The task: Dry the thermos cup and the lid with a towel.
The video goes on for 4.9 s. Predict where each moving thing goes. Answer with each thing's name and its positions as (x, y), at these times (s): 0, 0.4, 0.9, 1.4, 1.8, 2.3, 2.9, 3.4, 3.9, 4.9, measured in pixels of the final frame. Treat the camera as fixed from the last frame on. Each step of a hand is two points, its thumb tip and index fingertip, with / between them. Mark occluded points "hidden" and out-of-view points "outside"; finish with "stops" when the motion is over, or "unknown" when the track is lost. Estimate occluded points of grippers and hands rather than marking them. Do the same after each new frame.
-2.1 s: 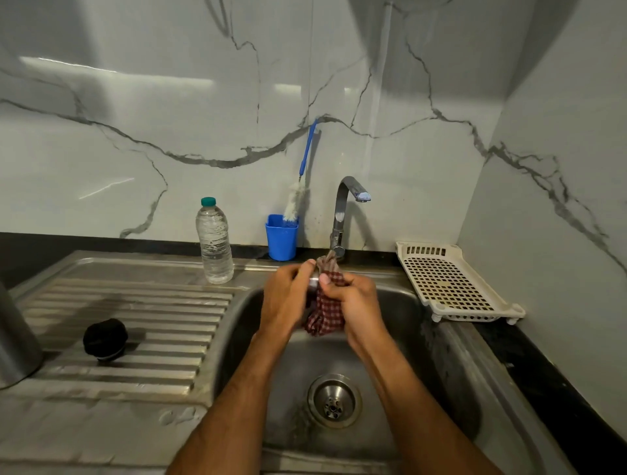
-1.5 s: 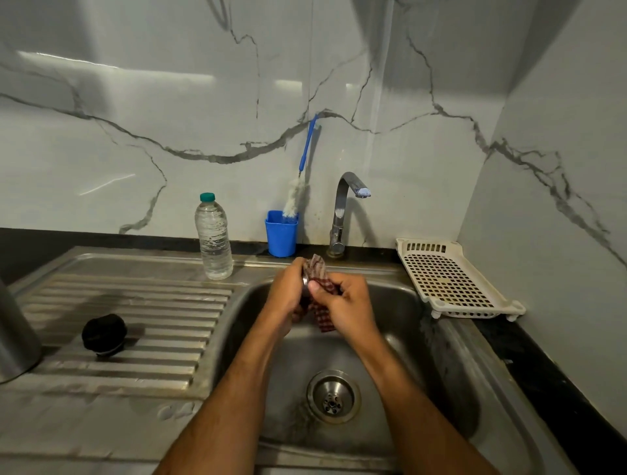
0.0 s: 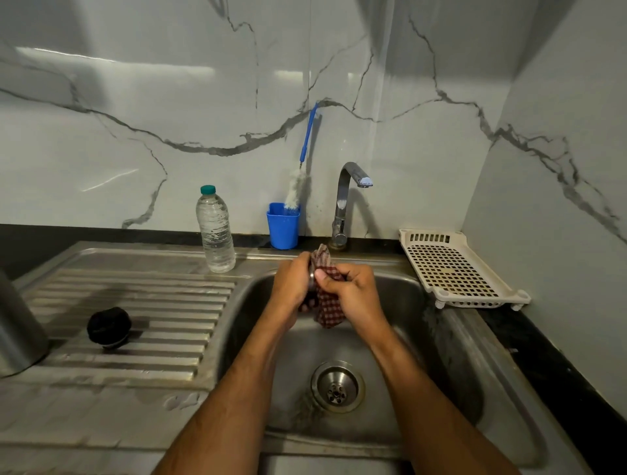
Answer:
red checkered towel: (328, 296) (332, 289) (327, 296) (314, 295) (328, 283) (285, 277) (243, 280) (252, 282) (292, 269) (329, 300)
steel thermos cup with black inside: (311, 282) (315, 277) (308, 271) (301, 265) (296, 260) (239, 272) (185, 306) (185, 307) (182, 311) (182, 311)
left hand: (306, 254)/(320, 270) (312, 247)/(323, 263) (308, 253)/(315, 272) (291, 249)/(299, 270) (301, 248)/(300, 248) (266, 282)/(247, 263) (200, 315)/(176, 292) (203, 314)/(170, 285) (272, 257)/(271, 249) (323, 232)/(309, 219)
right hand: (318, 273)/(313, 276) (325, 266)/(317, 268) (321, 268)/(313, 267) (304, 269)/(300, 271) (319, 262)/(319, 255) (275, 253)/(274, 245) (231, 257)/(231, 250) (239, 259)/(242, 251) (293, 239)/(282, 237) (366, 276)/(371, 276)

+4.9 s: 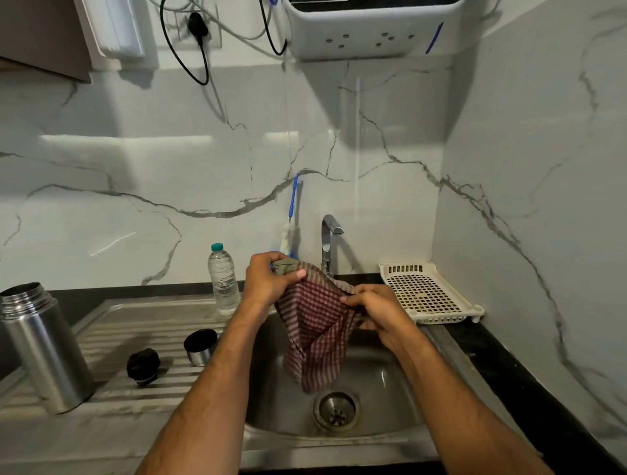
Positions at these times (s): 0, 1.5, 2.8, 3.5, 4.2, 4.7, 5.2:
red checkered towel: (315, 323) (350, 297) (346, 307) (344, 322) (367, 307) (381, 295) (392, 298)
left hand: (307, 272)/(296, 263) (320, 267)/(319, 274) (328, 287)/(322, 248) (315, 281)/(317, 256) (334, 268)/(330, 258) (337, 254)/(329, 248) (363, 289)/(360, 274)
right hand: (342, 303)/(344, 301) (358, 219)/(354, 217) (382, 261)/(382, 231) (377, 289)/(378, 272) (393, 278)/(395, 270) (398, 257)/(409, 243) (411, 299)/(400, 275)

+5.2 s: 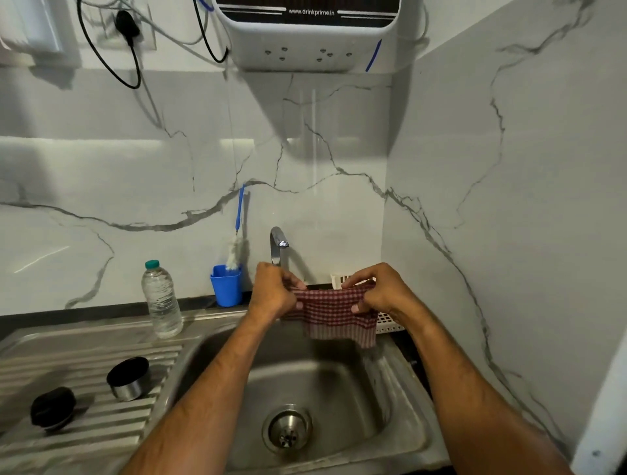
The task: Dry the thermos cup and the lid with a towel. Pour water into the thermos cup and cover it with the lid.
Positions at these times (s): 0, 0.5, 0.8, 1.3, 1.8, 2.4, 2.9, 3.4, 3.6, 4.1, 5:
red checkered towel: (335, 312) (358, 294) (368, 285) (366, 307) stops
teal bottle cap: (152, 264) (152, 264) (152, 264) (152, 264) (152, 264) (152, 264) (152, 264) (146, 265) (147, 265) (150, 265) (181, 274)
left hand: (307, 304)/(304, 289) (335, 265)/(321, 257) (362, 267)/(355, 253) (366, 288)/(365, 276) (361, 280)/(360, 274) (258, 299)/(261, 287) (155, 301)/(135, 291) (169, 278)/(140, 270) (168, 278)/(154, 274) (172, 279)/(155, 276) (173, 281)/(154, 275)
right hand: (353, 313)/(342, 288) (381, 277)/(383, 272) (394, 286)/(391, 278) (380, 309)/(393, 305) (379, 299)/(392, 293) (298, 299)/(296, 301) (197, 284)/(194, 287) (134, 256)/(155, 262) (134, 261)/(154, 264) (156, 266)/(146, 262) (182, 279)/(184, 268)

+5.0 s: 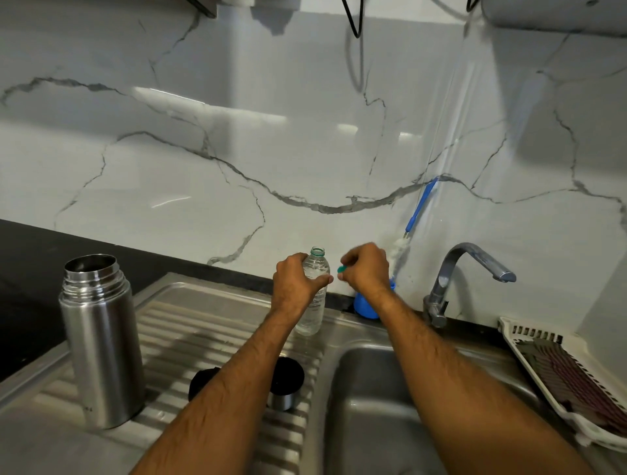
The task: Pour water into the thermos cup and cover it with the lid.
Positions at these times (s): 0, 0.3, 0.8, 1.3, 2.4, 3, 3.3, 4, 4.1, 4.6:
clear plastic water bottle: (312, 294) (313, 293) (313, 293) (313, 294) (346, 347) (265, 377) (223, 374) (207, 375) (211, 377) (293, 360)
teal bottle cap: (342, 270) (333, 320) (330, 329) stops
stainless steel thermos flask: (103, 342) (103, 342) (103, 342) (103, 342) (103, 342) (103, 342) (103, 342) (103, 347) (104, 345) (176, 306)
left hand: (333, 275)/(311, 262) (332, 276)/(311, 262) (334, 279)/(311, 262) (335, 280)/(313, 260) (394, 326)/(355, 283) (164, 363)/(113, 337) (114, 353)/(26, 331) (143, 337)/(101, 323) (146, 335)/(104, 320) (219, 298)/(173, 274)
right hand: (339, 275)/(343, 263) (329, 329)/(333, 316) (327, 337)/(330, 324) (301, 299)/(322, 271) (325, 341)/(346, 306) (223, 393)/(254, 344) (167, 391)/(206, 339) (150, 388)/(184, 344) (154, 390)/(188, 344) (255, 370)/(285, 327)

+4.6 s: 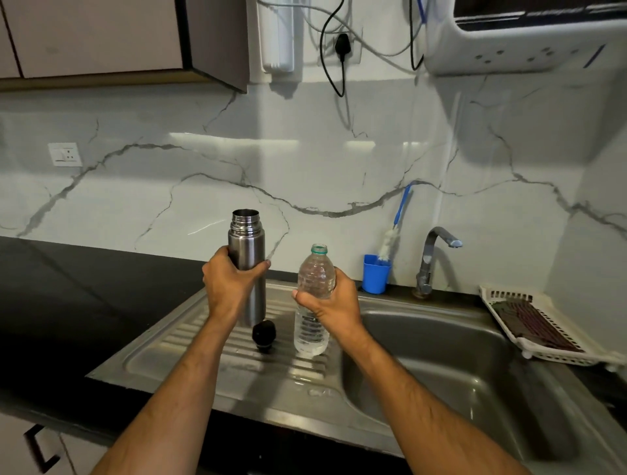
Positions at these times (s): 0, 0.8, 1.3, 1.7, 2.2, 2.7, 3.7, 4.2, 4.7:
clear plastic water bottle: (315, 302) (465, 310) (496, 332) (487, 342) (474, 334) (465, 322) (474, 318) stops
stainless steel thermos flask: (248, 268) (393, 289) (416, 330) (412, 340) stops
left hand: (270, 262)/(243, 253) (418, 286)/(388, 272) (437, 333)/(413, 310) (431, 344)/(409, 320) (432, 347)/(409, 321) stops
right hand: (293, 294)/(307, 274) (442, 301)/(458, 287) (471, 320)/(487, 305) (462, 334)/(478, 315) (449, 334)/(460, 308) (449, 338)/(453, 301) (460, 337)/(460, 296) stops

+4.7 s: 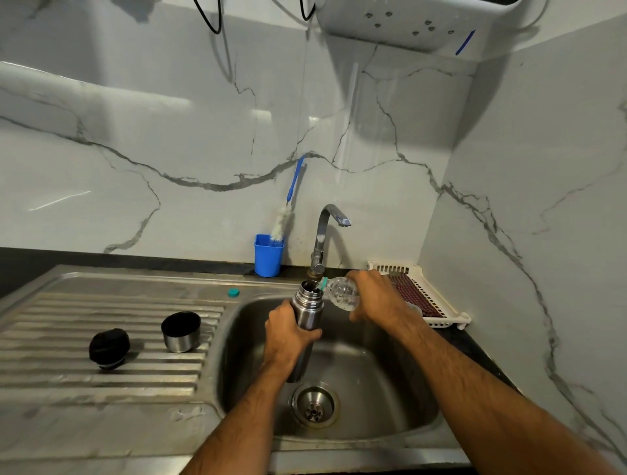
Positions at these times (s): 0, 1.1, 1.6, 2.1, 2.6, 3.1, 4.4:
clear plastic water bottle: (362, 298) (364, 289) (367, 287) (369, 284) stops
right hand: (351, 319)/(349, 277) (354, 309)/(350, 270) (357, 307)/(354, 270) (358, 305)/(354, 267) (361, 303)/(356, 265) stops

